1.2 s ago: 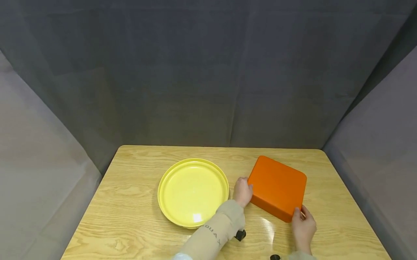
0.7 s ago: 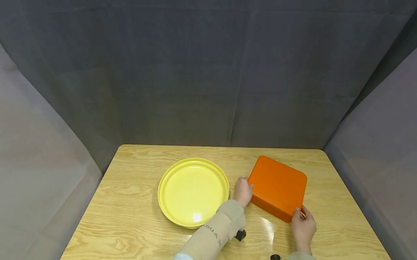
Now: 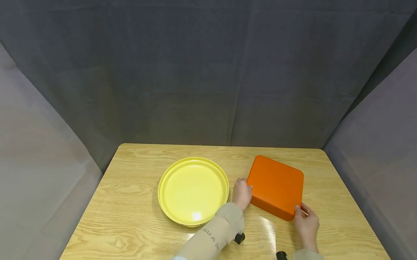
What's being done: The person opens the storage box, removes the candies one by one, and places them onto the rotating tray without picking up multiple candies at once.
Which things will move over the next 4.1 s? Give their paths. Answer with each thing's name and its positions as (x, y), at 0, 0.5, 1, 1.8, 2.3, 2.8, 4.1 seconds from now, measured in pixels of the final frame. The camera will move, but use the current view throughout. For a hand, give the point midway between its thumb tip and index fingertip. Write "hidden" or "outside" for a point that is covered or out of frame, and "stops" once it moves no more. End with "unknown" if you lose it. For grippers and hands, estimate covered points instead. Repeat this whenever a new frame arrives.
orange square storage box: (274, 191) (271, 191) (268, 191) (265, 193) stops
orange square lid: (275, 183) (272, 184) (269, 184) (266, 186) (263, 188) stops
left hand: (255, 182) (253, 185) (252, 189) (250, 196) (248, 198) (248, 198) (245, 173)
right hand: (303, 202) (302, 200) (300, 197) (297, 197) (295, 199) (295, 198) (286, 175)

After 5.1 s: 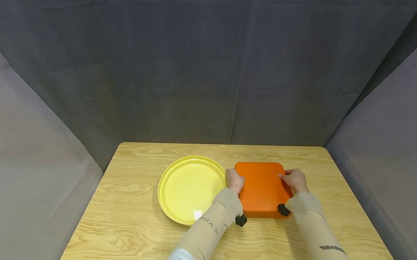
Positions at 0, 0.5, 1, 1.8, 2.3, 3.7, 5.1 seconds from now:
orange square lid: (263, 186) (263, 186) (264, 186) (265, 185) (265, 185) (267, 186) (272, 186)
right hand: (286, 173) (286, 173) (287, 173) (287, 173) (287, 175) (289, 178) (296, 179)

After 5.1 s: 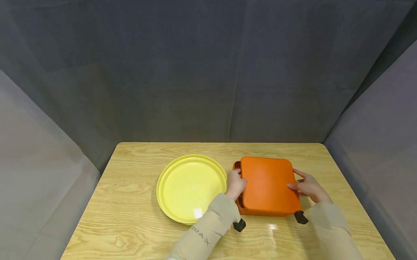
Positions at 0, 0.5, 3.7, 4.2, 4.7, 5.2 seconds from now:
orange square lid: (270, 184) (277, 184) (324, 211) (322, 212) stops
left hand: (249, 173) (256, 177) (316, 221) (314, 222) (311, 225) (309, 226)

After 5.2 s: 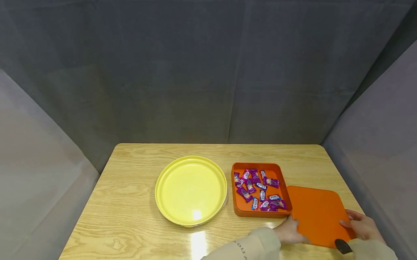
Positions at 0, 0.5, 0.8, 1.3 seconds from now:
left hand: (308, 228) (313, 227) (316, 221) unknown
right hand: (345, 215) (348, 204) (343, 188) unknown

